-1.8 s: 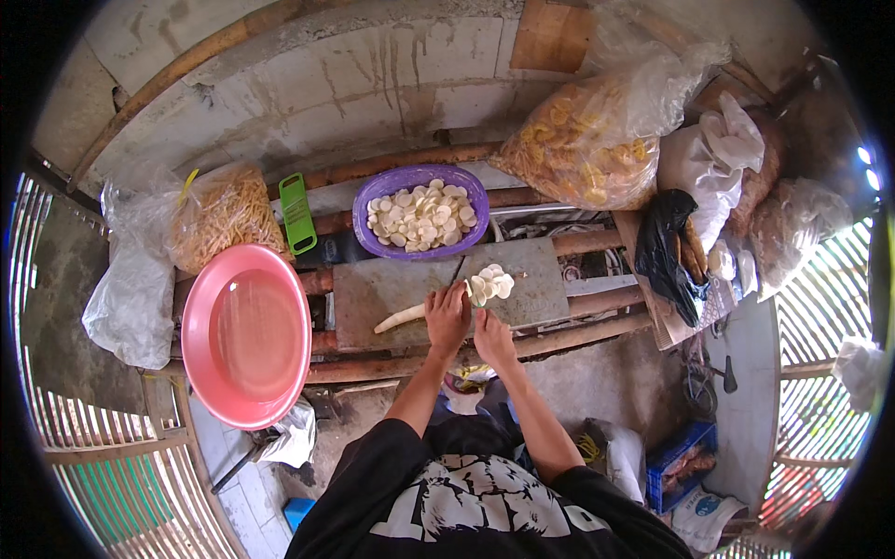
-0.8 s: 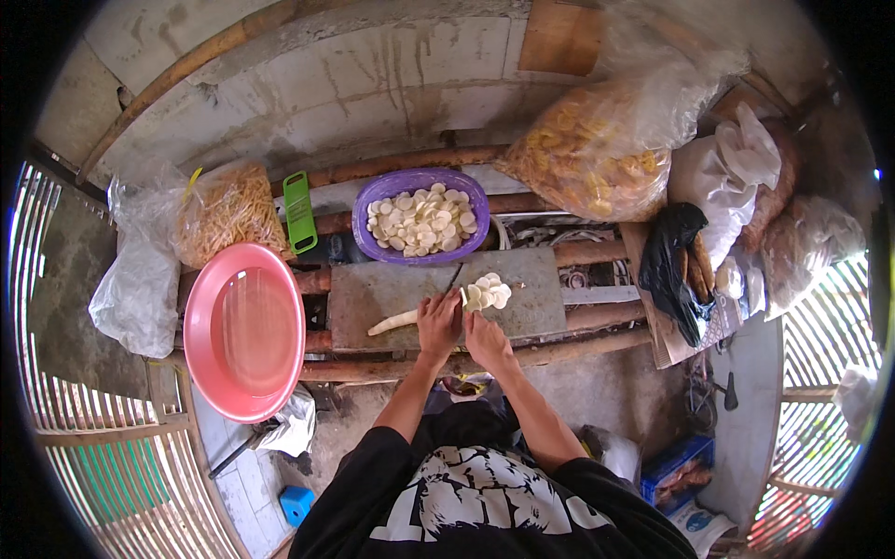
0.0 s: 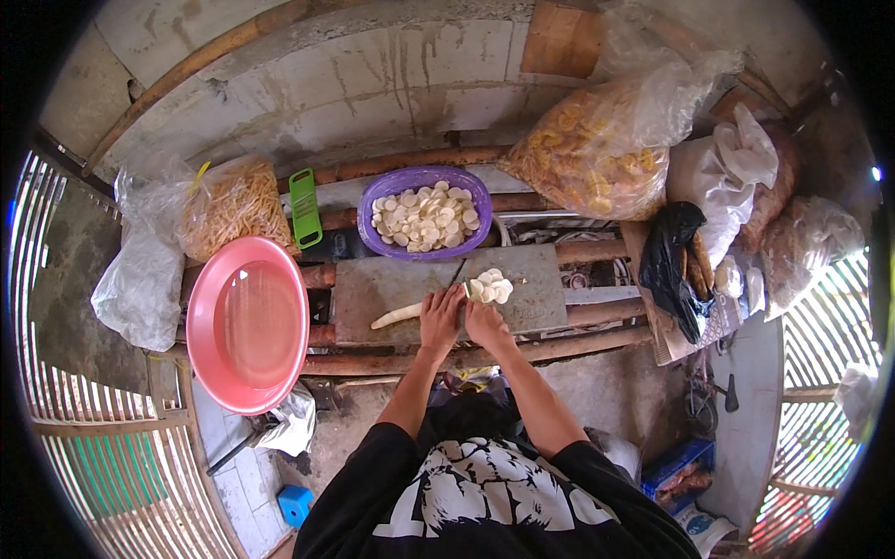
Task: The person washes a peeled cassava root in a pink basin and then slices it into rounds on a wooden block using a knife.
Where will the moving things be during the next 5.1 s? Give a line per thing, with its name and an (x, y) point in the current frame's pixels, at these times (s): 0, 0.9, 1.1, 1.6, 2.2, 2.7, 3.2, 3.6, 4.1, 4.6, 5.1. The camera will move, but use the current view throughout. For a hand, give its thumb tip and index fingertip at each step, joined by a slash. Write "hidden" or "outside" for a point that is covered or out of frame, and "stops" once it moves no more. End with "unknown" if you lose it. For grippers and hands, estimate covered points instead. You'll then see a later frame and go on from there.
peeled cassava root: (415, 310) (405, 307) (411, 308) (414, 306) (414, 306) (416, 319) (420, 320) (419, 325) (423, 330) (422, 324) (414, 320)
right hand: (468, 305)/(472, 317) (474, 322)/(482, 336) (480, 324)/(485, 338) (475, 330)/(483, 333) (476, 317)/(483, 323) (467, 319)/(475, 323) (471, 316)/(477, 319) (471, 318)/(478, 322) (474, 319)/(481, 328) stops

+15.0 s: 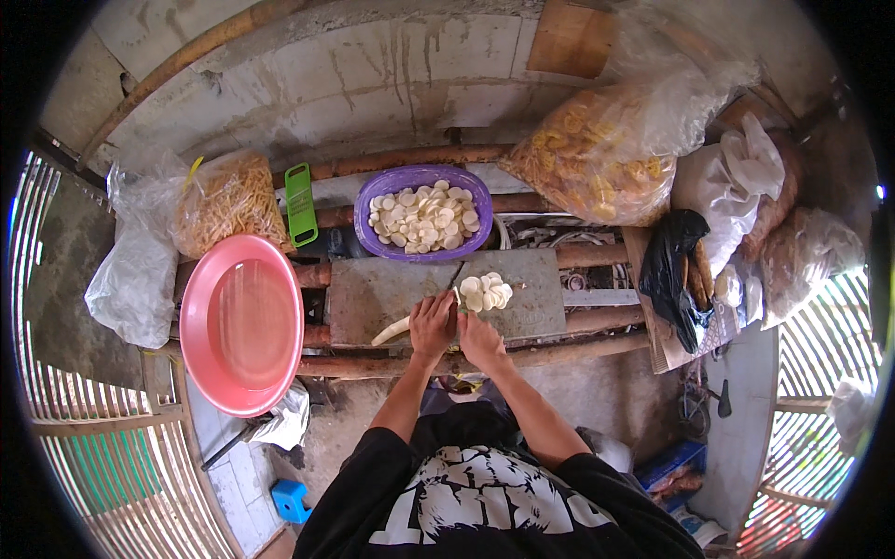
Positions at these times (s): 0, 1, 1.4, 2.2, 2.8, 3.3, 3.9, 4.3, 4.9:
right hand: (462, 321)/(470, 322) (471, 315)/(479, 327) (464, 323)/(468, 313) (475, 329)/(477, 324) (480, 322)/(486, 330) (471, 319)/(471, 308) (463, 326)/(462, 297) (462, 335)/(460, 305) (459, 342)/(461, 312)

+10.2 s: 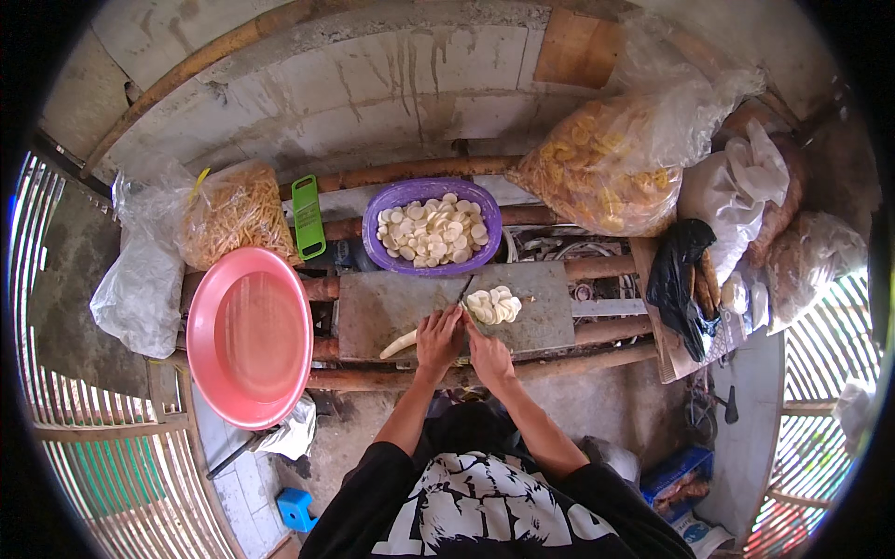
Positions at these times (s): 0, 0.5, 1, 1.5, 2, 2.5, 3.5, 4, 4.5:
peeled cassava root: (418, 335) (416, 323) (414, 316) (412, 320) (411, 319) (414, 321) (420, 327) (414, 316) (413, 320)
left hand: (459, 326)/(458, 313) (456, 314)/(455, 305) (453, 308)/(454, 302) (456, 311)/(452, 300) (452, 308)/(451, 298) (452, 309)/(452, 300) (463, 318)/(463, 306) (457, 310)/(453, 297) (455, 314)/(451, 303)
right hand: (473, 346)/(467, 322) (470, 334)/(467, 307) (472, 339)/(467, 311) (479, 337)/(481, 310) (468, 333)/(474, 325) (465, 332)/(472, 322) (473, 330)/(478, 325) (476, 325)/(482, 326) (465, 333)/(473, 331)

